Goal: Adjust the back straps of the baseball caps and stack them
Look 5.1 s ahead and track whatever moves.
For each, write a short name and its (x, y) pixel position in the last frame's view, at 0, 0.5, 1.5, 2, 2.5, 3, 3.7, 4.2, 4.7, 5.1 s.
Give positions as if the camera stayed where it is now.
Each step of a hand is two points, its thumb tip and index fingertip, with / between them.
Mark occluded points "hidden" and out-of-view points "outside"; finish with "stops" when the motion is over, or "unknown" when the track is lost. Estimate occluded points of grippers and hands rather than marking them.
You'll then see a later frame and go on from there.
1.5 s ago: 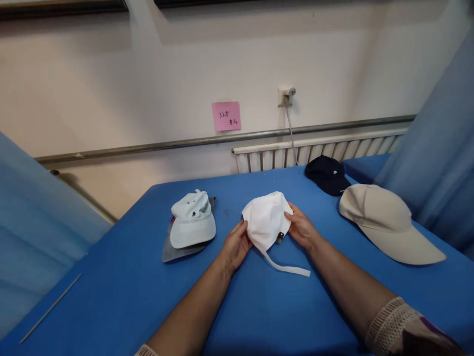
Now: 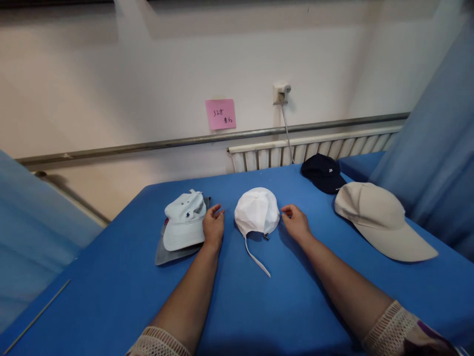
left hand: (225, 214)/(222, 206) (250, 258)/(260, 256) (250, 237)/(251, 238) (251, 236)/(251, 239) (252, 237)/(251, 240) stops
right hand: (283, 216)/(281, 213) (269, 238)/(270, 241) (267, 226)/(269, 228) (269, 226)/(271, 227) (270, 225)/(271, 226) (269, 225)/(271, 226) (269, 225)/(272, 226) (269, 224)/(272, 226) (269, 224)/(272, 226) (265, 230)/(270, 228)

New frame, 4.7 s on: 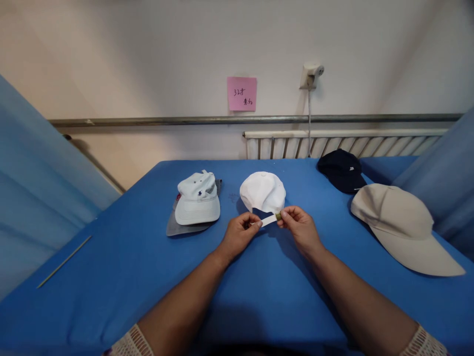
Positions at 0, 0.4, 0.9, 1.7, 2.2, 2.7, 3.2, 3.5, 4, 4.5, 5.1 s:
right hand: (281, 212)/(282, 214) (276, 217)/(280, 215) (271, 222)/(275, 218) (267, 225)/(270, 228) (267, 222)/(272, 227) (270, 221)/(273, 225) (268, 224)/(267, 225) (266, 225)/(267, 221) (270, 221)/(271, 221) (266, 224)/(268, 225) (272, 220)/(275, 221)

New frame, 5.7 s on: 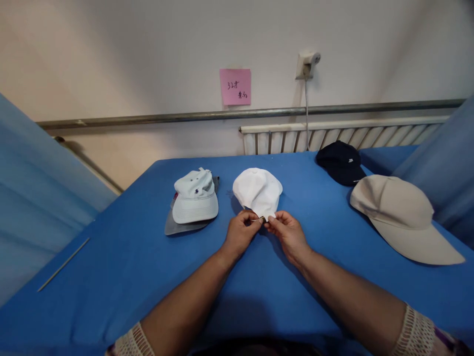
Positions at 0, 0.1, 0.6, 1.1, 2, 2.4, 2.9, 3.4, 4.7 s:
white baseball cap with CK logo: (257, 191) (257, 191) (257, 192) (257, 192) (258, 193) (256, 193) (261, 192) (251, 196) (252, 218)
left hand: (264, 219)/(260, 223) (263, 219)/(260, 224) (263, 219)/(259, 224) (263, 220)/(259, 225) (265, 218)/(261, 226) (266, 220)/(259, 227) (266, 221)/(264, 222) (245, 205)/(243, 211) (237, 235)/(240, 233)
right hand: (269, 217)/(272, 219) (269, 217)/(272, 219) (267, 218)/(267, 219) (266, 219)/(266, 220) (269, 215)/(269, 222) (266, 220)/(266, 223) (269, 217)/(271, 220) (258, 229)/(262, 232) (295, 189)/(293, 189)

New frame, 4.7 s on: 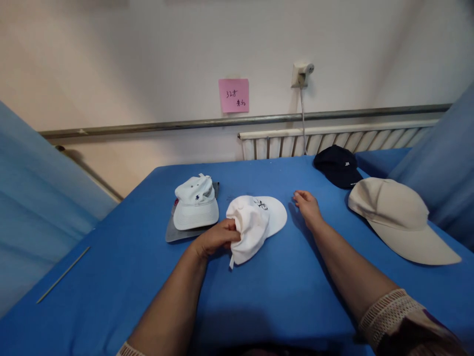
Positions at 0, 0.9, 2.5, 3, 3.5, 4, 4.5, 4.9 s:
white baseball cap with CK logo: (254, 222) (262, 205) (300, 166) stops
pale blue baseball cap: (196, 202) (196, 202) (196, 202) (196, 202) (194, 199) (248, 193) (260, 222) (264, 215)
left hand: (239, 240)/(242, 238) (225, 206)/(221, 199) (256, 222)/(256, 222) (248, 219)/(250, 216) (200, 201)/(197, 201) (228, 207)/(233, 201) (237, 209)/(242, 205) (261, 235)/(263, 218)
right hand: (295, 193)/(293, 192) (295, 207)/(295, 200) (316, 176)/(315, 176) (308, 193)/(312, 186) (269, 221)/(268, 215) (300, 199)/(301, 195) (277, 215)/(278, 212) (288, 205)/(290, 209)

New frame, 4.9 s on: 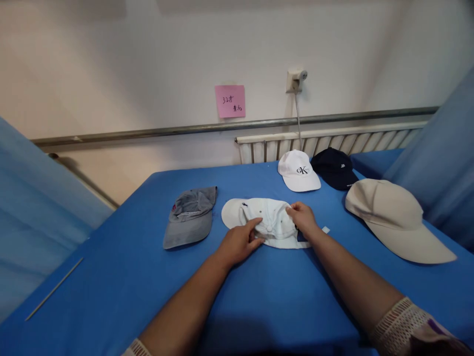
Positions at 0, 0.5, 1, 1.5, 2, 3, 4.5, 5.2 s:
pale blue baseball cap: (263, 220) (260, 211) (266, 206) (266, 204) (258, 201) stops
left hand: (261, 240)/(262, 223) (250, 220)/(237, 195) (267, 237)/(265, 215) (285, 255)/(291, 244) (246, 234)/(250, 233) (257, 231)/(259, 232) (260, 229)/(264, 228) (261, 231)/(266, 230)
right hand: (287, 208)/(289, 212) (281, 214)/(285, 218) (291, 209)/(294, 213) (286, 210)/(290, 214) (286, 207)/(287, 208) (273, 225)/(273, 224) (271, 224)/(272, 223) (269, 229)/(271, 227)

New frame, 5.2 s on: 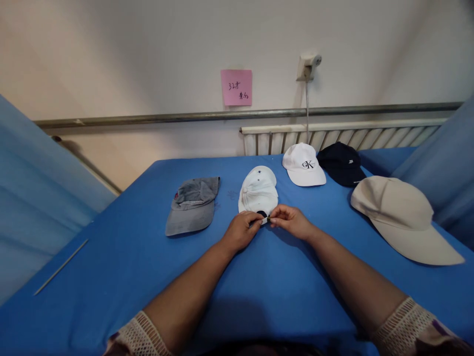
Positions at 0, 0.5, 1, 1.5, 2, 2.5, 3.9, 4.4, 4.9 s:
left hand: (262, 223)/(267, 222) (262, 223)/(269, 222) (262, 223)/(267, 221) (262, 222)/(266, 222) (263, 221)/(266, 222) (264, 222)/(266, 220) (263, 224)/(264, 221) (263, 224)/(264, 223) (262, 223)/(258, 214)

